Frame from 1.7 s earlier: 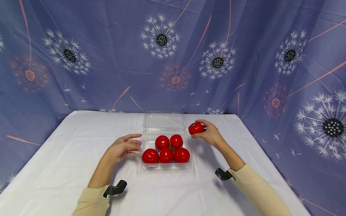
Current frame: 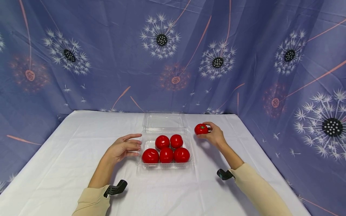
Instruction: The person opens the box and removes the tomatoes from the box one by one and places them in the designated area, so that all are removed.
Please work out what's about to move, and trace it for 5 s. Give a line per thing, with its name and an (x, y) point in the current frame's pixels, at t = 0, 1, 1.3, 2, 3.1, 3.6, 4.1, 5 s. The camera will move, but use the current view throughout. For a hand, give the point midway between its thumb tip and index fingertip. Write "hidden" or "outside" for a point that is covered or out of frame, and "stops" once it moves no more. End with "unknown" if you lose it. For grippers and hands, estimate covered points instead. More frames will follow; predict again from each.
right hand: (202, 130) (201, 128) (202, 128) (202, 128) (202, 128) (204, 125) (202, 121) (180, 123)

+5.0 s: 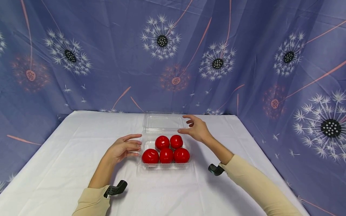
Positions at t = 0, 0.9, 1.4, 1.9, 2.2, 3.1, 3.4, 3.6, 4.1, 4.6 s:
right hand: (180, 124) (163, 128) (157, 134) (156, 137) (158, 138) (158, 141) (158, 142) (157, 142) stops

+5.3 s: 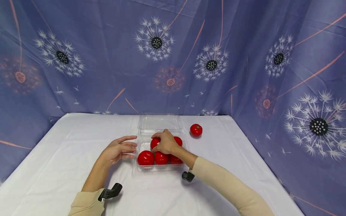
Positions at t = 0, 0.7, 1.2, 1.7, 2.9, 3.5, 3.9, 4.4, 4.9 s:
red tomato: (157, 144) (155, 143) (155, 138) (162, 131) (172, 135) (178, 132) (182, 131) (186, 131) (193, 131)
right hand: (151, 146) (149, 144) (150, 138) (158, 130) (168, 136) (176, 133) (182, 132) (185, 131) (191, 131)

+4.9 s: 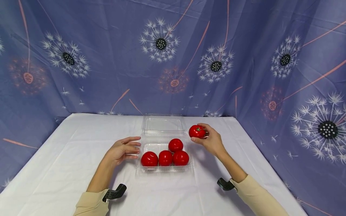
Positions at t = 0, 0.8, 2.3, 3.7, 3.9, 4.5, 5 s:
red tomato: (197, 132) (214, 129) (215, 132) stops
right hand: (195, 132) (214, 128) (215, 131) (214, 130) (214, 130) (216, 124) (202, 125)

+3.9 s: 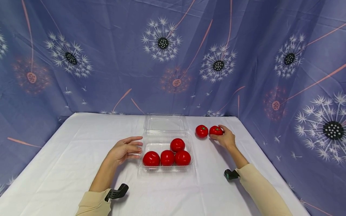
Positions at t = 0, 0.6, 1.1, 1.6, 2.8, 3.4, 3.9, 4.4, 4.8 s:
right hand: (217, 130) (218, 124) (205, 125) (192, 128) (177, 140) (175, 143) (175, 144) stops

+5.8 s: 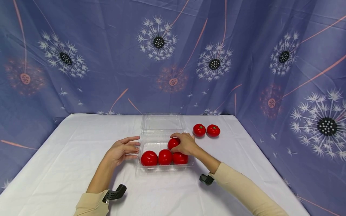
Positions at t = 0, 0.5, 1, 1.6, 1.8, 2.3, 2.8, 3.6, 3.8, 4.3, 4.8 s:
red tomato: (175, 145) (174, 144) (174, 142) (175, 136) (177, 134) (182, 132) (185, 132) (189, 132) (190, 132) (193, 132) (194, 133)
right hand: (171, 145) (171, 145) (171, 142) (172, 135) (174, 133) (180, 130) (183, 131) (187, 132) (188, 132) (191, 133) (193, 133)

